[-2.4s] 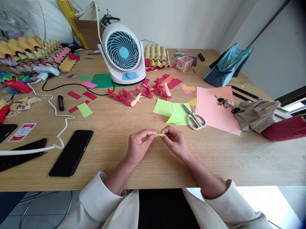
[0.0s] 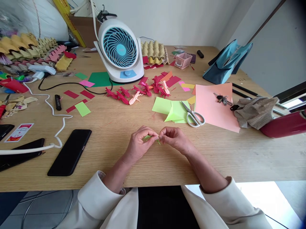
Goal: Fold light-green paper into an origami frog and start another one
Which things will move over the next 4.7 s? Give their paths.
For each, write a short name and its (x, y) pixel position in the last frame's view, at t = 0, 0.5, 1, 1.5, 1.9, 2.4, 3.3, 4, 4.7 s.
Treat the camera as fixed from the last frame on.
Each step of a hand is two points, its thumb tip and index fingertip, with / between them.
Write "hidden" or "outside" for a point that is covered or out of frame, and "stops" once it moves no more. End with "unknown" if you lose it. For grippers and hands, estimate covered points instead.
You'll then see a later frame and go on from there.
left hand: (158, 136)/(158, 139) (157, 135)/(157, 137) (157, 136)/(158, 136) (157, 135)/(157, 137) (156, 135)/(156, 137) (155, 134)/(155, 137) (156, 135)/(155, 139) (155, 132)/(157, 131) (151, 133)/(157, 129)

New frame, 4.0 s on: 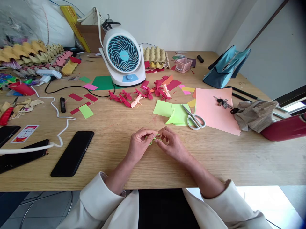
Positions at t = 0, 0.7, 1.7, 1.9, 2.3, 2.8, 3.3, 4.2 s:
left hand: (156, 134)/(158, 133) (152, 135)/(158, 132) (155, 133)/(156, 137) (157, 134)/(157, 139) (158, 135)/(158, 138) (157, 137)/(158, 138) (158, 137)/(159, 139) (158, 136)/(156, 139)
right hand: (155, 141)/(157, 139) (158, 140)/(158, 142) (161, 133)/(159, 129) (159, 136)/(158, 134) stops

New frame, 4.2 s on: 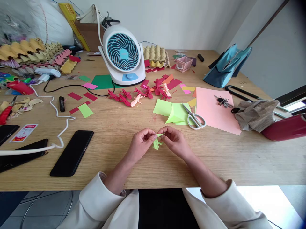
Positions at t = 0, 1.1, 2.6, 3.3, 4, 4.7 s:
light-green origami frog: (156, 142) (156, 142) (155, 143) (153, 142) (149, 142) (150, 141)
left hand: (158, 136)/(156, 139) (155, 136)/(155, 137) (158, 135)/(157, 135) (158, 137)/(157, 136) (156, 138)/(155, 137) (155, 134)/(152, 133)
right hand: (160, 137)/(158, 135) (159, 137)/(158, 136) (158, 137)/(158, 136) (159, 135)/(157, 136) (156, 139)/(157, 139) (157, 141)/(157, 141)

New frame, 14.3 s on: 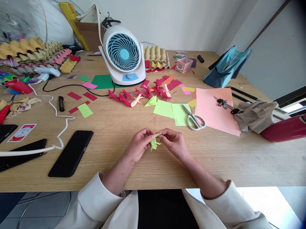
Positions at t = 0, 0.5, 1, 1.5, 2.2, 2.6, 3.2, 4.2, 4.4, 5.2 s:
left hand: (158, 135)/(153, 136) (158, 135)/(153, 136) (158, 135)/(153, 137) (159, 136)/(155, 138) (159, 135)/(156, 139) (160, 136)/(157, 140) (157, 136)/(155, 138) (158, 138)/(159, 139) stops
right hand: (158, 136)/(156, 136) (159, 135)/(156, 136) (159, 135)/(155, 137) (158, 137)/(159, 137) (158, 136)/(161, 139) (158, 137)/(159, 137) (159, 136)/(161, 138) (160, 137)/(162, 141) stops

